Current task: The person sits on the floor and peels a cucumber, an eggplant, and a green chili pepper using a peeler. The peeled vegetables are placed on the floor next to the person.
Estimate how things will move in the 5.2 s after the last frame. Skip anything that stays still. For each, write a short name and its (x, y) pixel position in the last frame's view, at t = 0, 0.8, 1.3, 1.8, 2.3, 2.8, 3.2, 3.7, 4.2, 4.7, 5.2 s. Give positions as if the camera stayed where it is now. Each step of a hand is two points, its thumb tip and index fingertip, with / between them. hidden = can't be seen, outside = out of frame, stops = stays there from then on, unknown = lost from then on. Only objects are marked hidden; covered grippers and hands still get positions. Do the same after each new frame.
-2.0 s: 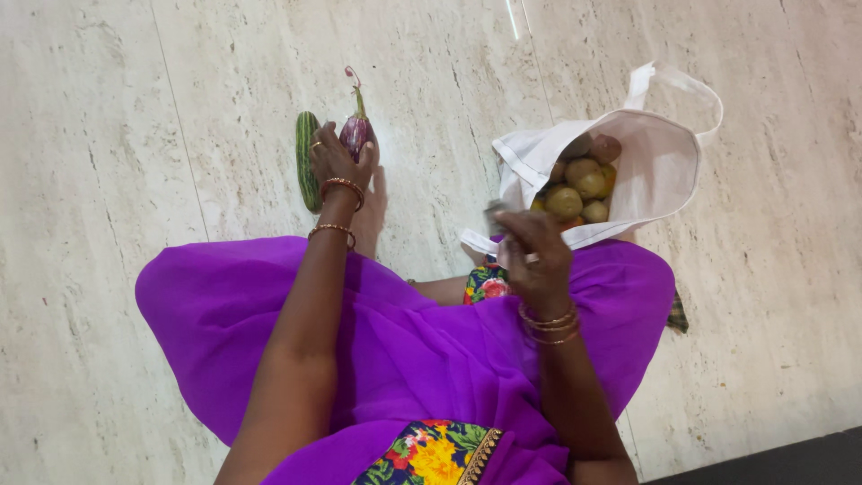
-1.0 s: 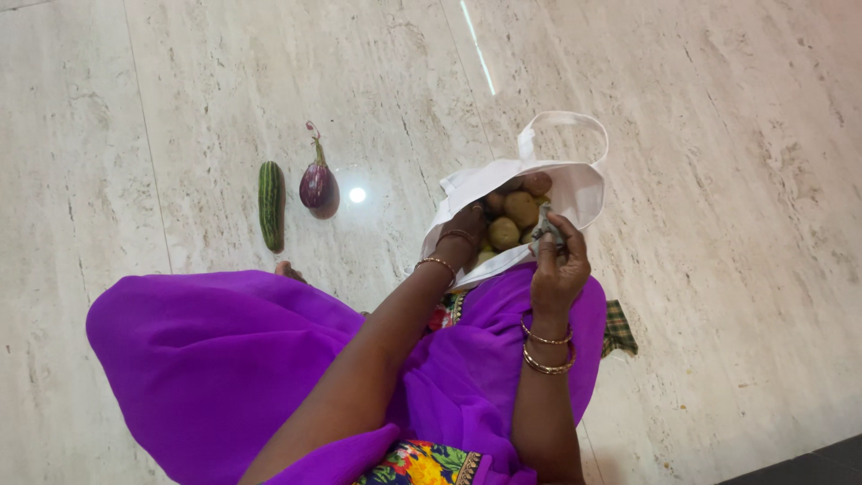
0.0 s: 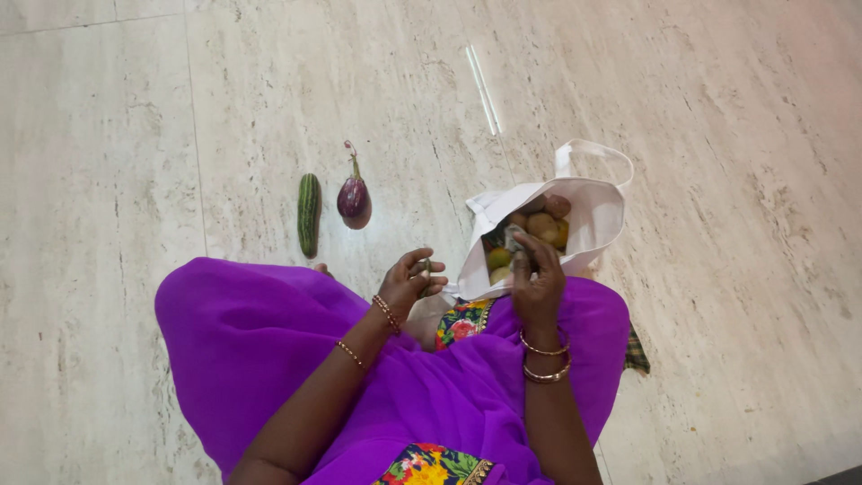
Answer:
small grey cloth: (515, 241) (418, 264) (414, 268) (428, 261) (432, 262) (433, 263) (423, 268) (438, 257) (423, 264) (418, 267) (431, 259)
green chili pepper: (427, 269) (418, 266) (412, 258) (423, 260) (429, 268) (432, 269) (427, 263) (435, 264) (424, 266) (427, 254) (430, 264)
left hand: (427, 274)/(430, 253) (420, 274)/(424, 248) (413, 265)/(417, 248) (403, 249)/(419, 251) (429, 270)/(430, 259) (431, 276)/(433, 262) (429, 273)/(432, 260) (433, 274)/(437, 259) (429, 273)/(434, 264) (424, 272)/(428, 254) (431, 274)/(434, 258)
right hand: (519, 254)/(518, 236) (433, 272)/(417, 248) (427, 278)/(413, 257) (440, 271)/(431, 252) (446, 273)/(433, 253) (445, 271)/(432, 255) (436, 278)/(424, 261) (444, 264)/(435, 248) (436, 273)/(424, 256) (433, 277)/(418, 260) (438, 267)/(430, 249)

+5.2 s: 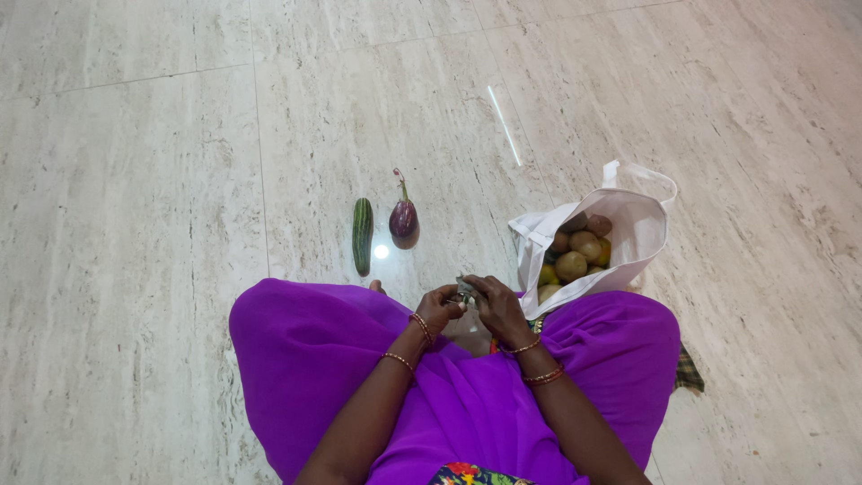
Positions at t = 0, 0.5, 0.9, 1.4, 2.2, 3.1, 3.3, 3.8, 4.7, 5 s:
small grey cloth: (466, 287) (454, 294) (466, 289) (458, 294) (462, 292) (462, 292) (453, 299) (461, 295) (466, 292) (457, 301)

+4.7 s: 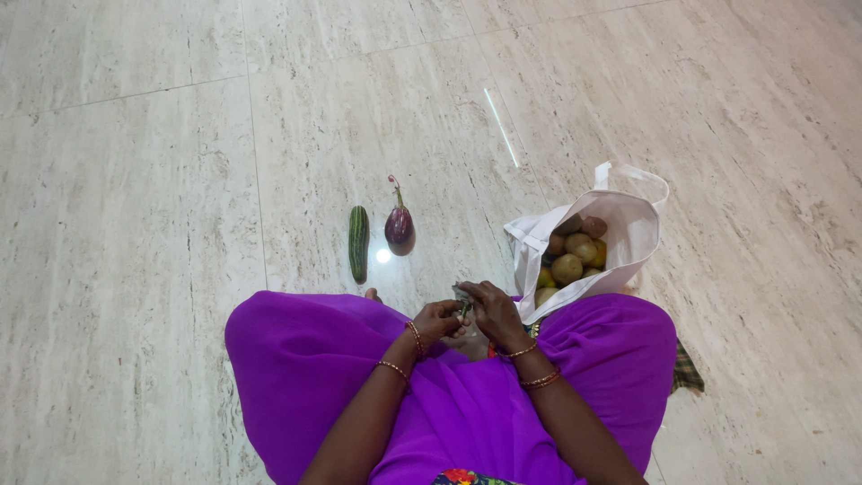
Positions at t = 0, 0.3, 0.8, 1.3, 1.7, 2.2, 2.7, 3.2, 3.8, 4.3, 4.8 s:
small grey cloth: (462, 294) (452, 303) (461, 293) (449, 300) (455, 297) (452, 300) (446, 303) (458, 297) (449, 302) (442, 304) (453, 298)
green chili pepper: (462, 307) (454, 304) (456, 307) (448, 301) (452, 306) (450, 308) (445, 304) (452, 308) (447, 309) (447, 298) (448, 308)
left hand: (460, 321)/(468, 308) (451, 313)/(459, 308) (454, 313)/(463, 306) (453, 314)/(451, 309) (453, 314)/(454, 308) (451, 314)/(453, 308) (451, 315)/(448, 300) (456, 319)/(454, 307) (452, 318)/(452, 309) (445, 315)/(445, 299) (450, 315)/(444, 300)
right hand: (474, 301)/(460, 286) (470, 312)/(451, 294) (473, 302)/(457, 286) (463, 309)/(448, 293) (467, 305)/(453, 290) (463, 307)/(451, 292) (461, 312)/(446, 296) (468, 304)/(454, 289) (463, 308)/(449, 293) (456, 314)/(441, 298) (464, 305)/(451, 290)

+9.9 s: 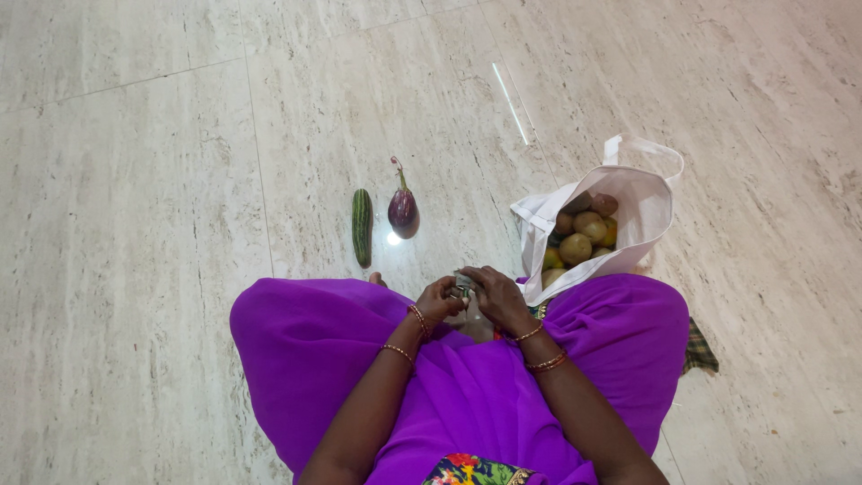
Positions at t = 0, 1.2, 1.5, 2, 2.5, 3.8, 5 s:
green chili pepper: (459, 291) (457, 278) (462, 279) (459, 289) (459, 293) (458, 278) (442, 247)
left hand: (467, 301)/(466, 286) (457, 294)/(452, 277) (459, 300)/(454, 282) (458, 300)/(460, 285) (459, 299)/(464, 289) (455, 296)/(456, 286) (437, 257)/(431, 255)

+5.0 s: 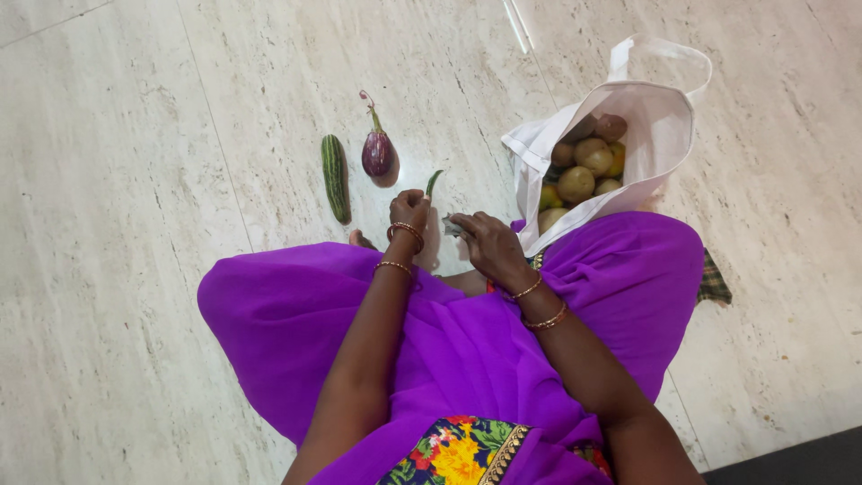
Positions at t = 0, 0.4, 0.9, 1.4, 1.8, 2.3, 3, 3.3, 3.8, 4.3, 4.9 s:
small grey cloth: (454, 225) (614, 175) (638, 173) (622, 171) (611, 177) (601, 179) (490, 207) (460, 226) (453, 230) (472, 216) (452, 231)
green chili pepper: hidden hidden hidden hidden hidden hidden (469, 192) (462, 205) (452, 208) (470, 228) (449, 210)
left hand: (427, 197)/(420, 195) (501, 167)/(499, 156) (535, 195)/(533, 190) (545, 191)/(544, 171) (542, 180)/(541, 169) (535, 168)/(539, 155) (472, 206)/(472, 187) (454, 221)/(457, 209) (450, 227)/(449, 209) (466, 242)/(468, 223) (452, 240)/(448, 213)
right hand: (462, 234)/(451, 217) (615, 176)/(622, 153) (637, 178)/(647, 155) (622, 181)/(629, 158) (611, 184)/(618, 161) (601, 187)/(607, 164) (502, 219)/(495, 198) (475, 234)/(464, 216) (467, 240)/(455, 220) (480, 225)/(472, 206) (467, 242)/(451, 222)

